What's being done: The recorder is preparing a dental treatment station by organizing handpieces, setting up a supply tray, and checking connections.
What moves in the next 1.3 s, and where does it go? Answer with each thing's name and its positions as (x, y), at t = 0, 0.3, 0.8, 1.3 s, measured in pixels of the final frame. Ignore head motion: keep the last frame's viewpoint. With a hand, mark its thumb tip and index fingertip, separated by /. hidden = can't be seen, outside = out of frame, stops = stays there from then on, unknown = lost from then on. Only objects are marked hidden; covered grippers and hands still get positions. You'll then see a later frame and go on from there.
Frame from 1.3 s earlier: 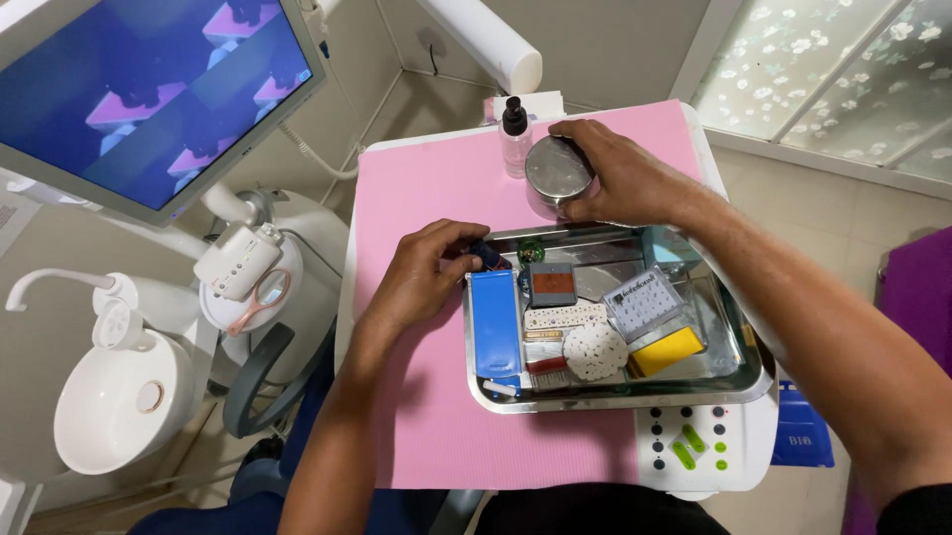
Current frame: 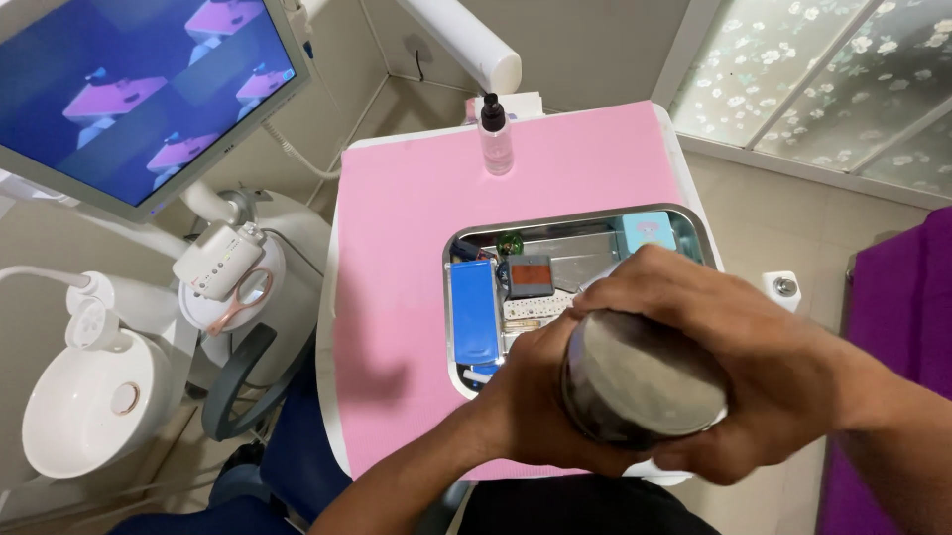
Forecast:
steel canister of cotton balls: (617, 398) (618, 408) (624, 393) (606, 374)
round steel canister lid: (650, 373) (759, 332) (756, 328) (678, 363)
left hand: (632, 459)/(621, 324) (627, 467)/(615, 335) (628, 467)/(620, 321) (637, 440)/(615, 306)
right hand: (651, 449)/(593, 311) (816, 403)/(681, 274) (822, 380)/(720, 274) (667, 431)/(671, 283)

